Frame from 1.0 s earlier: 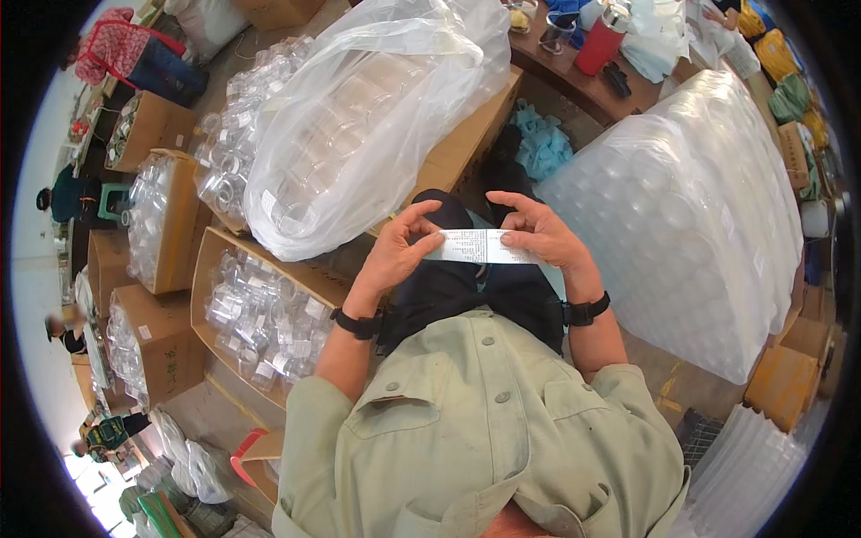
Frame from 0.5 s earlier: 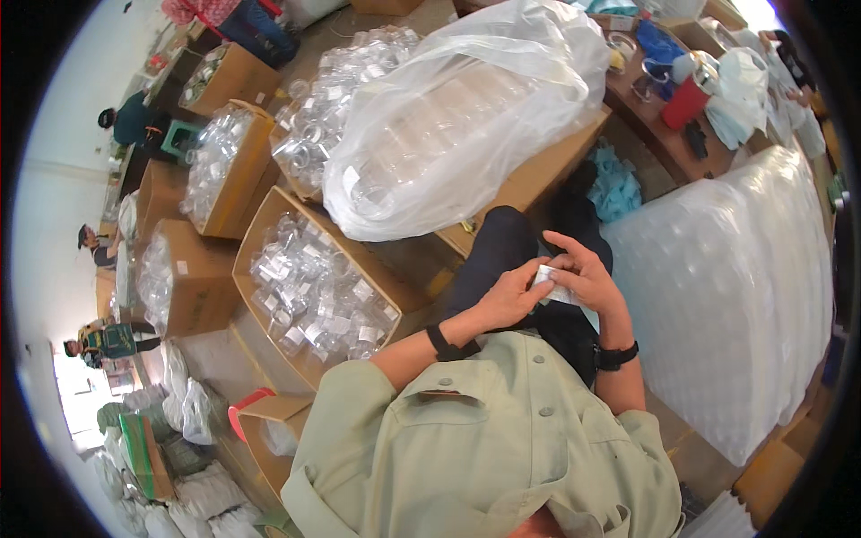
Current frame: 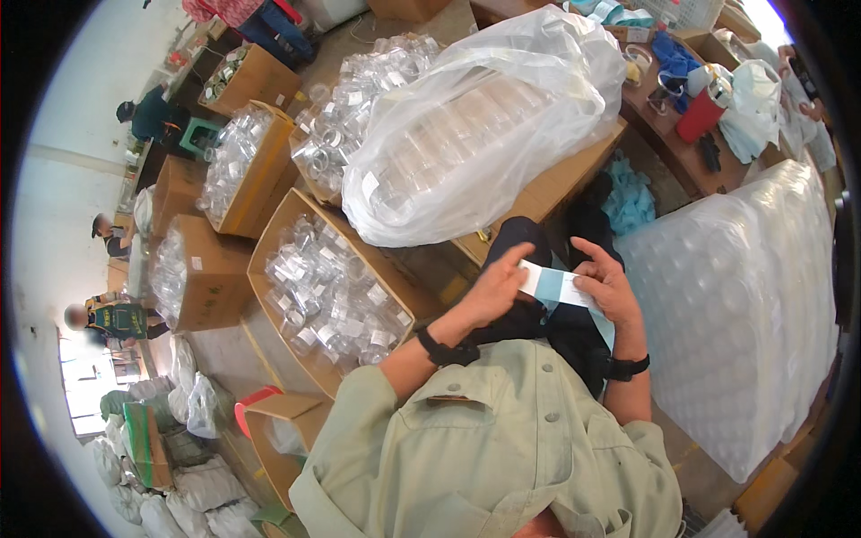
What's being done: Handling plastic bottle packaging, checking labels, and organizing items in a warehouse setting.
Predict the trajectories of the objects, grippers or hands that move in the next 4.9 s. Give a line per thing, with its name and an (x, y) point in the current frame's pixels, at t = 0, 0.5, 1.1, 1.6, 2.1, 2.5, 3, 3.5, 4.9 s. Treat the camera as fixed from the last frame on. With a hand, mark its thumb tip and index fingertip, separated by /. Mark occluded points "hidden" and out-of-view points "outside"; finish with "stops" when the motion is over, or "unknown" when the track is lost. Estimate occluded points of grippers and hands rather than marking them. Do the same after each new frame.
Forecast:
blue backing strip of labels: (568, 288) (583, 283) (587, 287) (576, 286) (583, 297) (588, 296) (582, 301) (579, 305) (585, 295)
white printed label: (529, 277) (377, 172) (390, 164) (402, 157) stops
white printed label: (574, 289) (594, 287) (598, 288) (585, 287) (578, 295) (562, 285) (570, 295) (569, 298) hidden
left hand: (527, 272)/(533, 249) (361, 171)/(342, 139) (400, 152)/(372, 129) (447, 167)/(419, 136) (567, 282)/(571, 255) (546, 273)/(555, 241) (571, 297)/(570, 272) (564, 292)/(569, 276) (426, 126)/(402, 93)
right hand: (576, 284)/(574, 245) (598, 281)/(598, 241) (599, 283)/(599, 244) (588, 281)/(584, 243) (579, 284)/(575, 244) (584, 288)/(582, 247) (572, 282)/(573, 245) (572, 288)/(572, 254) (590, 288)/(591, 254)

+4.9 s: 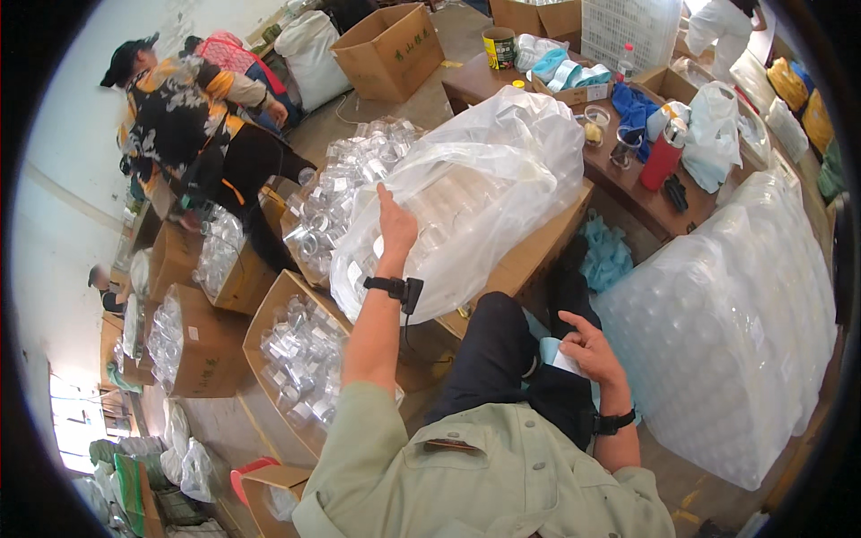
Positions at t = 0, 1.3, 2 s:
left hand: (401, 215)/(378, 185) (526, 345)/(537, 311) (558, 369)/(558, 343)

